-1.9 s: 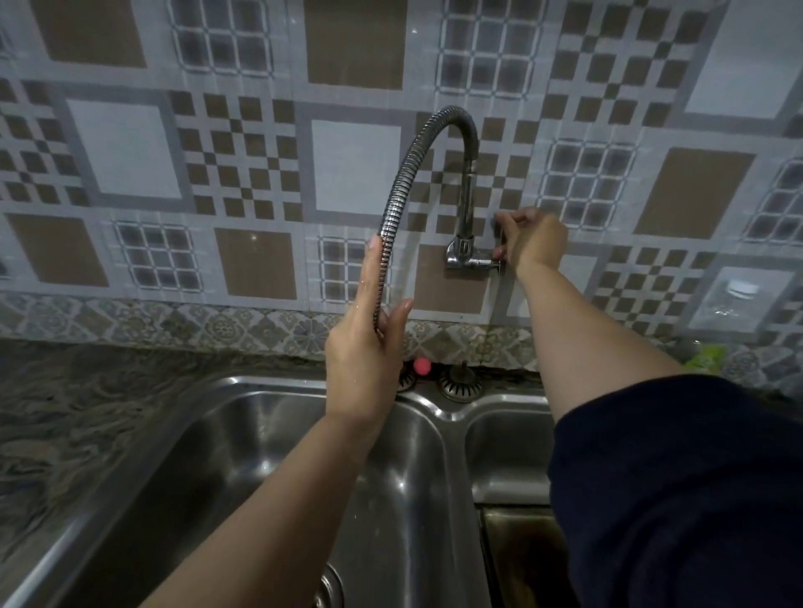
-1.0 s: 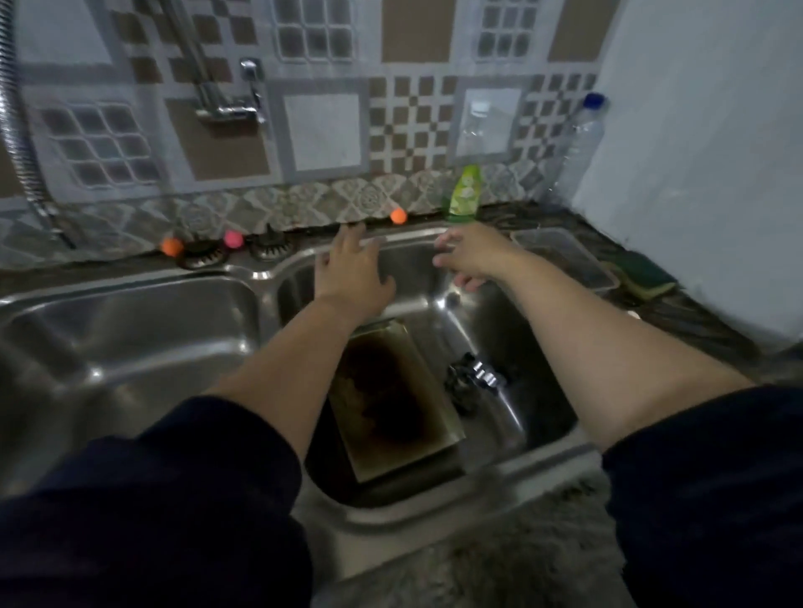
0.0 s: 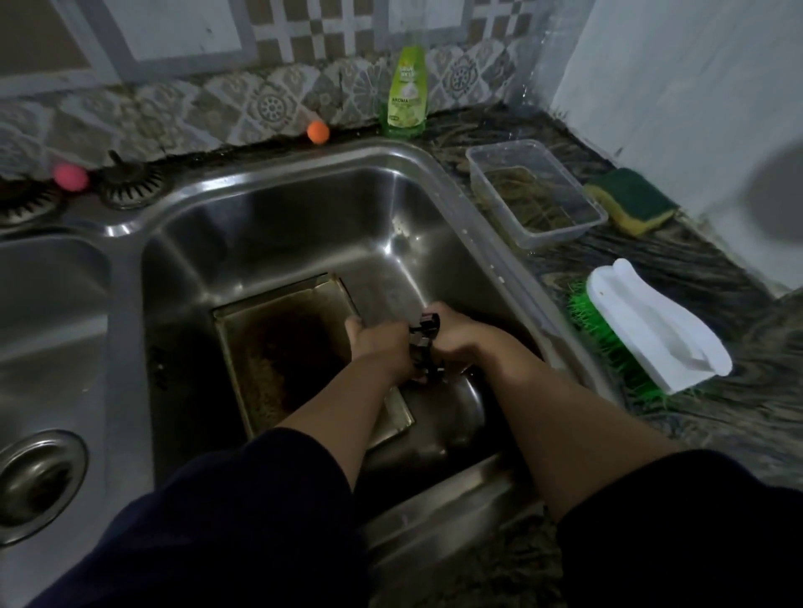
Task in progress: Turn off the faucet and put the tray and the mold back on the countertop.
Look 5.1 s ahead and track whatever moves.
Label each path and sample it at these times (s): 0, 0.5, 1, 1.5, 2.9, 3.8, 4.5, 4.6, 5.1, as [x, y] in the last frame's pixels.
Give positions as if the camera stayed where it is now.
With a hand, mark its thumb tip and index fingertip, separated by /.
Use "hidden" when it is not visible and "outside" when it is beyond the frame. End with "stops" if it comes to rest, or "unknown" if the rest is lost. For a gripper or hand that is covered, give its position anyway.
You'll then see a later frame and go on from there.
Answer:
stained metal baking tray: [314, 370] [314, 370] [314, 370] [314, 370] [331, 324] [292, 238] [270, 177] [267, 168] [247, 91]
bunch of metal cookie cutter molds: [425, 345] [368, 301] [293, 354] [304, 370] [306, 326] [237, 224] [177, 131] [169, 115] outside
left hand: [423, 376]/[407, 351] [386, 333]/[362, 282] [307, 383]/[255, 311] [285, 354]/[223, 351] [323, 344]/[231, 293] [278, 282]/[154, 167] [254, 218]/[84, 69] [252, 209]/[76, 55] [241, 147]/outside
right hand: [420, 354]/[417, 337] [375, 312]/[353, 262] [305, 351]/[303, 295] [316, 320]/[321, 296] [326, 276]/[357, 240] [307, 189]/[300, 135] [285, 130]/[288, 19] [284, 121]/[287, 5] [263, 32]/outside

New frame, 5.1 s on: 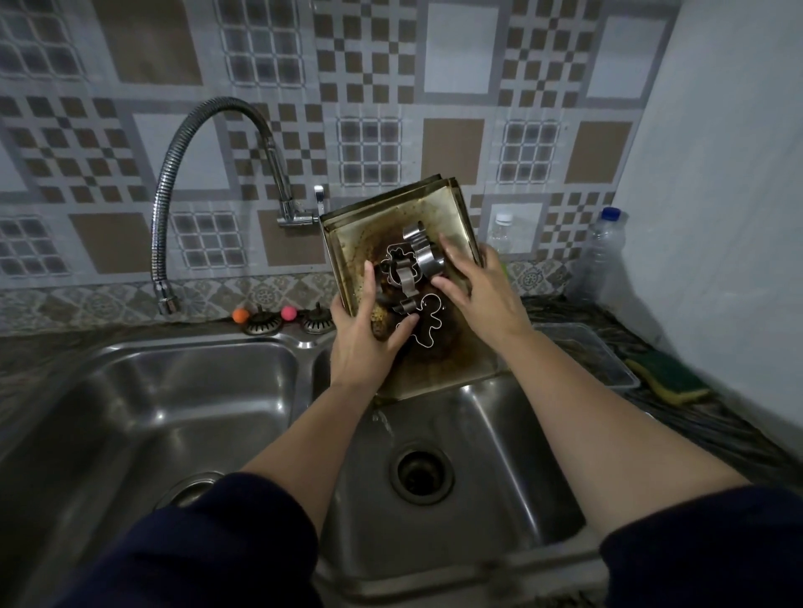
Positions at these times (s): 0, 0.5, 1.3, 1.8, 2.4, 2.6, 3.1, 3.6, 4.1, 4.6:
stained metal baking tray: [414, 288] [420, 269] [418, 264] [420, 256] [409, 258] [388, 277] [303, 417] [68, 523] outside outside
bunch of metal cookie cutter molds: [412, 278] [418, 258] [412, 252] [409, 246] [399, 245] [378, 263] [303, 380] [105, 468] outside outside
left hand: [417, 315]/[364, 256] [428, 294]/[369, 238] [425, 286]/[362, 237] [429, 280]/[358, 233] [416, 278]/[343, 230] [398, 294]/[325, 247] [296, 408]/[258, 349] [64, 504]/[44, 420] outside outside
right hand: [436, 275]/[445, 229] [443, 254]/[449, 207] [438, 250]/[441, 203] [440, 240]/[437, 190] [429, 241]/[427, 189] [408, 259]/[406, 210] [327, 373]/[345, 337] [127, 464]/[175, 425] [7, 453]/[117, 407] outside

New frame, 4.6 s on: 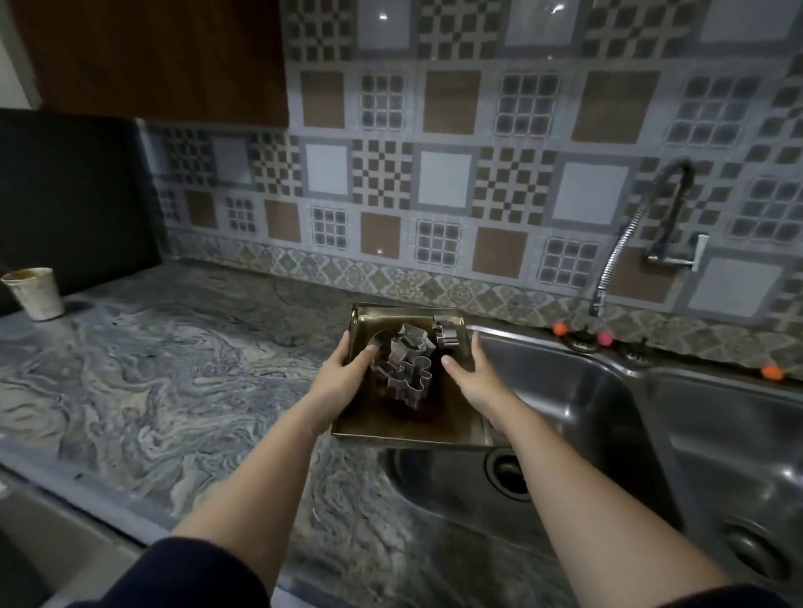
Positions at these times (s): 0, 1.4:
stained metal baking tray: [412, 377] [382, 318]
bunch of metal cookie cutter molds: [412, 362] [384, 307]
left hand: [374, 342]/[351, 328] [358, 291]/[359, 287]
right hand: [444, 353]/[477, 327] [397, 311]/[421, 292]

